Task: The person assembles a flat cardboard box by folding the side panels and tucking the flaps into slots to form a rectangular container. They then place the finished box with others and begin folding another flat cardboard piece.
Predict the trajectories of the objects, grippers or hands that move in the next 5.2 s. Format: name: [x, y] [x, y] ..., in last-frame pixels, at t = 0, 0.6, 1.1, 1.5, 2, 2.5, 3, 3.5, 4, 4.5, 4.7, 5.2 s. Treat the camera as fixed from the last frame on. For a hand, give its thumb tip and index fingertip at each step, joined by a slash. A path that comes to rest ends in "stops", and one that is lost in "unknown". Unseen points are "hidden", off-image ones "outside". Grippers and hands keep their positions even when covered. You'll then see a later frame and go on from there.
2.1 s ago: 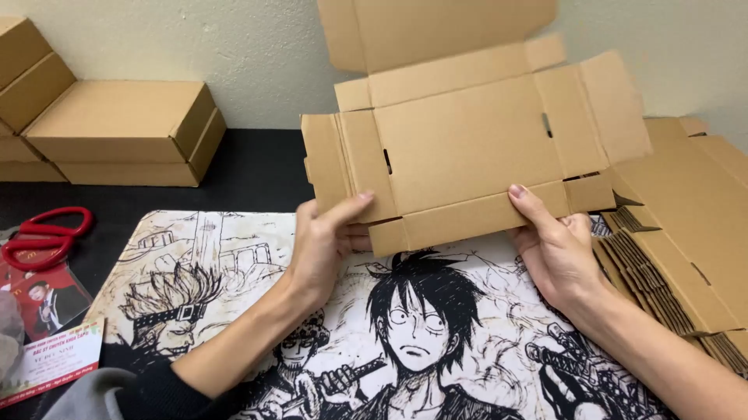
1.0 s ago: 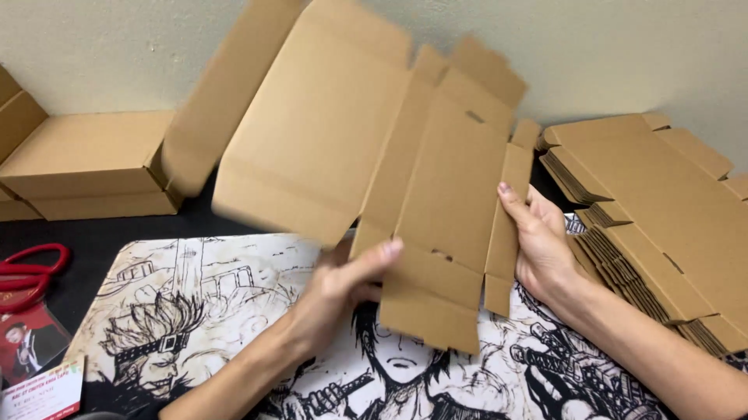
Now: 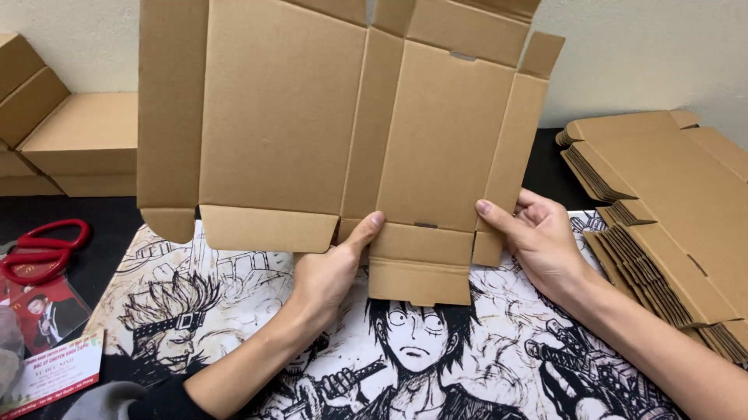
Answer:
flat cardboard box blank: [365, 128] [348, 133] [332, 130] [343, 130] [342, 144] [351, 151] [307, 149] [309, 148] [397, 90] [419, 93] [436, 90] [445, 97]
left hand: [400, 208]/[355, 237] [387, 227]/[345, 238] [384, 215]/[343, 225] [393, 231]/[351, 229] [409, 222]/[381, 208] [416, 236]/[392, 214] [391, 202]/[369, 197] [398, 194]/[390, 203] [389, 179]/[372, 191] [385, 201]/[345, 179] [383, 199]/[373, 189] [406, 227]/[371, 212]
right hand: [474, 203]/[477, 185] [464, 213]/[466, 194] [488, 200]/[483, 203] [468, 206]/[468, 195] [459, 215]/[464, 209] [448, 229]/[455, 220] [470, 221]/[461, 222] [483, 209]/[471, 204] [530, 168]/[518, 166] [508, 196]/[516, 179] [525, 184]/[533, 173] [540, 180]/[542, 175]

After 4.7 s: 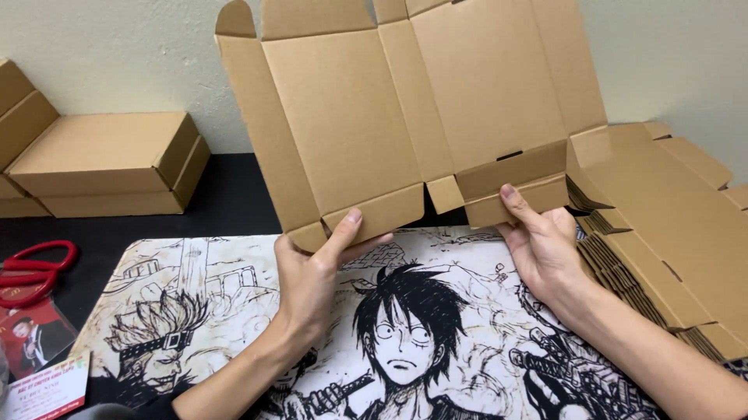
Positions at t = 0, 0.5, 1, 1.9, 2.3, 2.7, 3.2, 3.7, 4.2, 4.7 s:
flat cardboard box blank: [415, 107] [424, 115] [430, 115] [450, 130] [453, 126] [455, 124] [445, 133] [463, 122] [458, 130] [422, 119]
left hand: [365, 213]/[356, 203] [388, 239]/[356, 226] [398, 238]/[378, 227] [405, 259]/[393, 250] [403, 257]/[396, 252] [405, 255]/[400, 256] [405, 256]/[394, 236] [407, 262]/[418, 297] [410, 268]/[422, 275] [399, 250]/[387, 268]
right hand: [504, 195]/[513, 184] [518, 190]/[521, 186] [509, 192]/[519, 183] [498, 192]/[493, 188] [479, 205]/[491, 191] [500, 197]/[501, 193] [477, 217]/[479, 200] [489, 200]/[517, 172] [468, 220]/[473, 196] [455, 231]/[451, 206]

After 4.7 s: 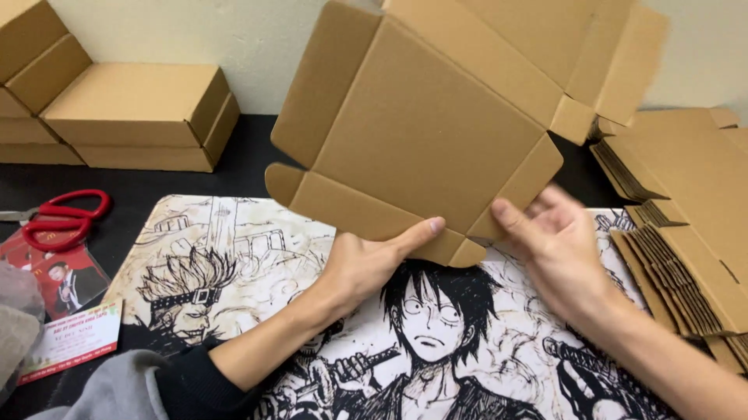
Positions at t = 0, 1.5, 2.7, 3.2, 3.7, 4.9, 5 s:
flat cardboard box blank: [479, 82] [470, 45] [438, 92] [428, 111] [412, 112] [392, 107] [388, 106]
left hand: [443, 224]/[423, 244] [407, 203]/[409, 186] [424, 206]/[425, 187] [394, 174]/[403, 164] [420, 190]/[400, 183] [450, 208]/[414, 192] [444, 200]/[406, 185]
right hand: [502, 210]/[497, 182] [548, 183]/[542, 179] [561, 176]/[568, 170] [552, 181]/[582, 192] [550, 174]/[545, 170] [502, 211]/[504, 203] [501, 205]/[501, 197]

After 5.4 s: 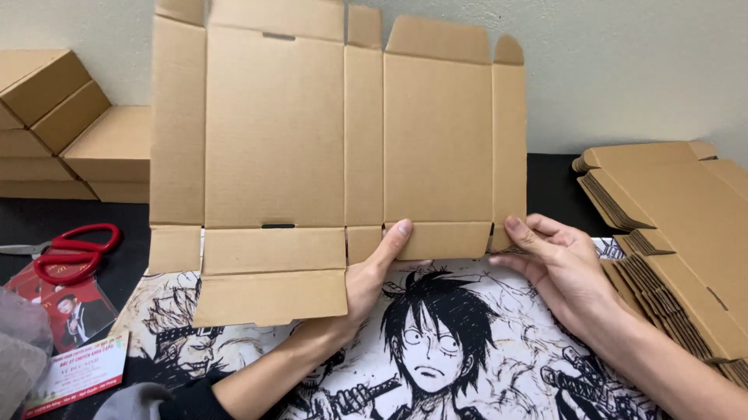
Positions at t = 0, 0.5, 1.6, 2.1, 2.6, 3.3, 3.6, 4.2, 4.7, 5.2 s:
flat cardboard box blank: [356, 146] [458, 145] [479, 146] [482, 151] [486, 153] [412, 129] [409, 130] [429, 123] [446, 112] [493, 126]
left hand: [383, 231]/[379, 224] [340, 194]/[357, 192] [424, 255]/[405, 228] [441, 274]/[426, 234] [448, 283]/[435, 246] [449, 281]/[452, 285] [451, 283]/[435, 289] [412, 235]/[402, 222] [391, 227]/[328, 247] [406, 229]/[422, 245]
right hand: [514, 219]/[506, 228] [569, 200]/[570, 192] [548, 214]/[575, 227] [529, 221]/[553, 221] [504, 239]/[510, 221] [511, 224]/[501, 216] [508, 237]/[506, 220] [531, 223]/[530, 207] [572, 202]/[570, 206] [559, 212]/[580, 274]

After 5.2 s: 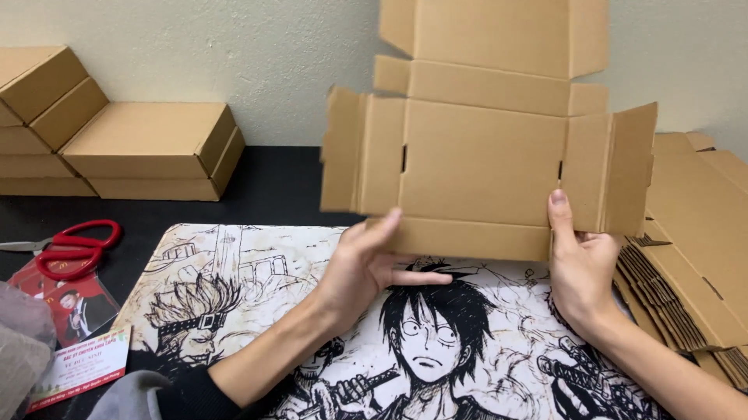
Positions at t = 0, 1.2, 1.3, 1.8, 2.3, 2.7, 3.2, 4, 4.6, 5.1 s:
flat cardboard box blank: [489, 114] [458, 122] [462, 122] [461, 119] [461, 126] [451, 124] [447, 141] [432, 201] [444, 209] [438, 238]
left hand: [403, 215]/[419, 232] [402, 224]/[408, 233] [408, 231]/[395, 223] [393, 213]/[400, 216] [410, 222]/[375, 165] [367, 212]/[351, 164] [385, 220]/[369, 188] [367, 213]/[366, 209] [364, 221]/[371, 188] [370, 208]/[368, 186]
right hand: [554, 199]/[574, 259] [513, 213]/[550, 158] [519, 203]/[559, 150] [534, 205]/[554, 158] [516, 215]/[552, 155] [507, 229]/[542, 161] [536, 208]/[543, 178] [525, 232]/[519, 191] [525, 202]/[531, 178] [508, 229]/[500, 176]

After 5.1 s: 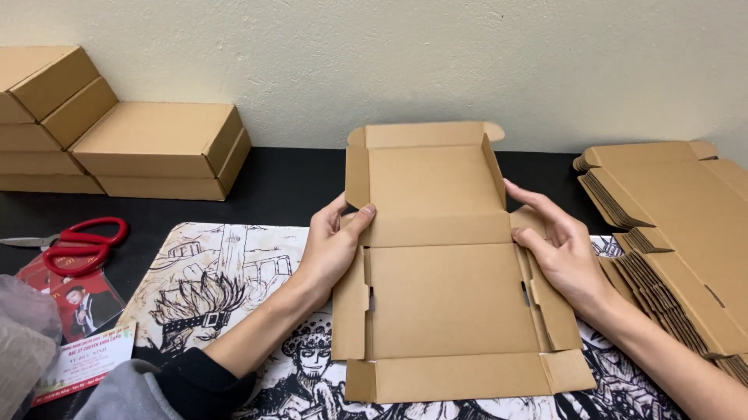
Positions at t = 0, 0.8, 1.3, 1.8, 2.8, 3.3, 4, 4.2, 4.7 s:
flat cardboard box blank: [442, 240] [438, 258] [444, 283] [450, 292] [446, 294] [446, 312] [419, 255] [417, 256] [457, 276]
left hand: [375, 209]/[373, 188] [385, 208]/[382, 188] [374, 207]/[380, 187] [384, 215]/[385, 188] [375, 212]/[386, 162] [379, 203]/[371, 167] [327, 180]/[329, 176] [339, 194]/[349, 172] [400, 244]/[443, 233]
right hand: [512, 232]/[504, 180] [510, 214]/[512, 196] [521, 213]/[529, 177] [522, 211]/[531, 167] [519, 219]/[541, 166] [501, 227]/[515, 166] [464, 266]/[448, 235] [463, 268]/[443, 235] [461, 268]/[451, 252]

